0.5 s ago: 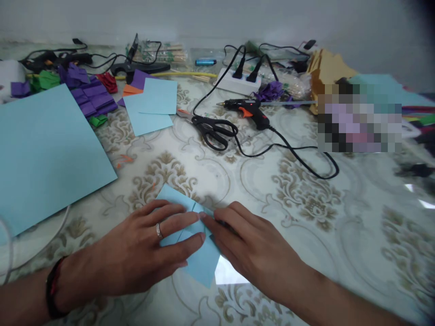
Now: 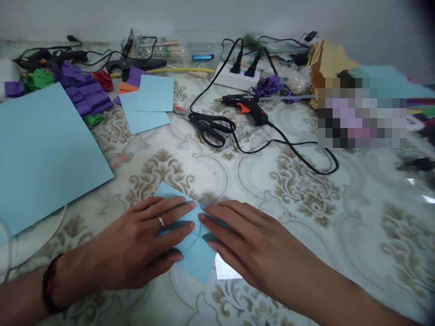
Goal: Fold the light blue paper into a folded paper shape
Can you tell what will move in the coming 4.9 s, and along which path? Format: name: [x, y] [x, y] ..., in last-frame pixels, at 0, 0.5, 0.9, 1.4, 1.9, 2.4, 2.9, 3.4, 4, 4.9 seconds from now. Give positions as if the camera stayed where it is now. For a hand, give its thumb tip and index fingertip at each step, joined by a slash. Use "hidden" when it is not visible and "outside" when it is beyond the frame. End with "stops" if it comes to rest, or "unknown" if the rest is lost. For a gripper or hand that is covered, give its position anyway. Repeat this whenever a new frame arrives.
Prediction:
folded light blue paper: [188, 232] [187, 230] [187, 230] [189, 232] [188, 231] [190, 232] [189, 232] [189, 231] [181, 263] outside
left hand: [178, 249]/[193, 229] [175, 247]/[193, 235] [178, 246]/[195, 232] [177, 246]/[191, 226] [178, 245]/[190, 229] [179, 245]/[206, 228] [180, 247]/[205, 229] [178, 246]/[203, 226] [173, 265]/[179, 223] [168, 275]/[168, 287]
right hand: [210, 240]/[200, 223] [216, 244]/[199, 234] [215, 246]/[200, 234] [214, 243]/[203, 228] [215, 232]/[209, 217] [239, 245]/[239, 247] [221, 237]/[207, 226] [230, 213]/[219, 197] [197, 239]/[203, 243] [192, 284]/[188, 294]

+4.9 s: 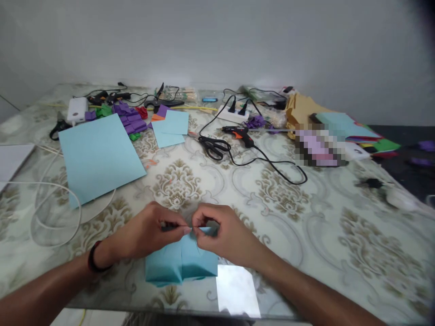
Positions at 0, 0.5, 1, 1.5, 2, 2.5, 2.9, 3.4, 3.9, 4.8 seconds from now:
folded light blue paper: [181, 254] [177, 237] [182, 251] [181, 267] [196, 244] [209, 232] [206, 224] [185, 206] [187, 226] [184, 229]
left hand: [186, 228]/[184, 240] [179, 212]/[178, 222] [185, 218]/[187, 220] [183, 232]/[181, 234] [179, 222]/[175, 226] [176, 218]/[171, 219] [180, 219]/[175, 217] [181, 206]/[179, 208] [187, 227]/[182, 233] [190, 220]/[185, 219]
right hand: [200, 233]/[199, 234] [214, 211]/[218, 211] [196, 221]/[202, 226] [192, 230]/[197, 239] [209, 212]/[213, 221] [221, 196]/[226, 205] [214, 192]/[220, 201] [222, 203]/[204, 201] [197, 219]/[198, 221] [191, 223]/[187, 226]

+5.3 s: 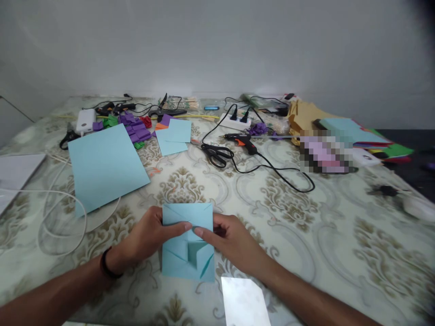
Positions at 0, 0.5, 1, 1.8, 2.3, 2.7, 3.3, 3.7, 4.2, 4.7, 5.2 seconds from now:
folded light blue paper: [188, 241] [188, 244] [193, 237] [185, 214] [183, 211] [184, 217] [187, 224] [189, 224] [186, 227] stops
left hand: [191, 225]/[184, 235] [191, 227]/[185, 234] [192, 228]/[190, 229] [180, 203]/[179, 210] [177, 200]/[176, 208] [181, 211]/[184, 211] [187, 219]/[185, 220] [177, 208]/[177, 186] [187, 232]/[191, 204] stops
right hand: [193, 229]/[194, 235] [194, 231]/[193, 229] [199, 217]/[200, 223] [197, 227]/[201, 209] [198, 228]/[201, 231] [199, 227]/[194, 225] [202, 223]/[215, 215] [206, 218]/[199, 204] [198, 230]/[185, 215] [195, 243]/[186, 214] [197, 253]/[191, 218]

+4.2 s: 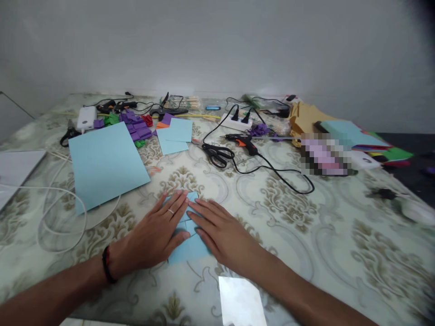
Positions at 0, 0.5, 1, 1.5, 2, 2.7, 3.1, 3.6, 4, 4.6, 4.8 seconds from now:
left hand: [187, 231]/[191, 204] [186, 230]/[190, 202] [188, 231]/[193, 202] [184, 228]/[200, 205] [187, 231]/[201, 207] [187, 231]/[200, 208] [187, 230]/[200, 208] [187, 229]/[204, 211] [187, 229]/[204, 210] [190, 232]/[203, 212] [193, 235]/[201, 208]
right hand: [197, 229]/[185, 214] [195, 243]/[186, 213] [197, 252]/[191, 218] [202, 243]/[196, 217] [205, 230]/[199, 215] [209, 214]/[197, 198] [217, 228]/[202, 215] [214, 221]/[203, 217] [210, 219]/[204, 221] [205, 232]/[209, 224] [202, 233]/[210, 232]

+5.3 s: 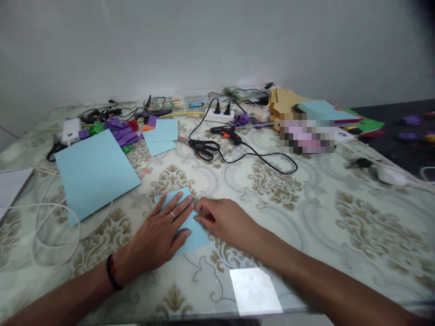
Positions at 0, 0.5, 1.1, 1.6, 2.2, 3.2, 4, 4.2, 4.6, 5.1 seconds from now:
folded light blue paper: [179, 221] [179, 221] [179, 223] [180, 221] [176, 224] [184, 210] [187, 200] [185, 205] [183, 216] [183, 217]
left hand: [186, 230]/[197, 207] [186, 229]/[196, 205] [186, 229]/[198, 206] [185, 228]/[196, 204] [178, 219]/[183, 200] [174, 214]/[184, 198] [173, 213]/[176, 214] [176, 215]/[184, 197] [183, 225]/[195, 208] [182, 226]/[195, 214]
right hand: [198, 218]/[198, 215] [205, 237]/[204, 243] [199, 213]/[197, 220] [198, 206]/[197, 210] [191, 231]/[193, 228] [199, 242]/[192, 212] [204, 206]/[196, 197] [204, 210]/[192, 203] [199, 214]/[193, 211] [203, 202]/[204, 202]

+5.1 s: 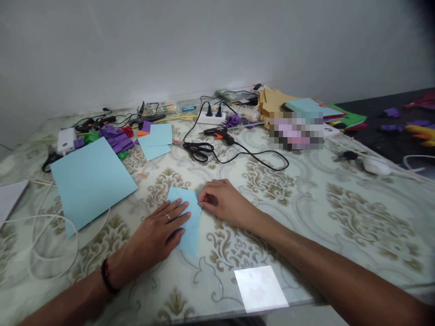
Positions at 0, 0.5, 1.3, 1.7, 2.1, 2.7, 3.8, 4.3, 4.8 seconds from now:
folded light blue paper: [180, 220] [180, 222] [178, 224] [178, 226] [178, 225] [177, 226] [177, 229] [181, 238] [167, 250]
left hand: [180, 229]/[192, 216] [181, 231]/[193, 217] [180, 233]/[187, 216] [182, 234]/[195, 212] [186, 238]/[196, 214] [186, 238]/[195, 212] [168, 221]/[175, 204] [169, 227]/[180, 215] [158, 220]/[174, 203]
right hand: [200, 203]/[201, 204] [205, 190]/[204, 192] [200, 217]/[200, 222] [198, 227]/[198, 231] [202, 240]/[203, 237] [195, 217]/[200, 218] [199, 208]/[195, 210] [230, 140]/[231, 138] [218, 133]/[219, 130]

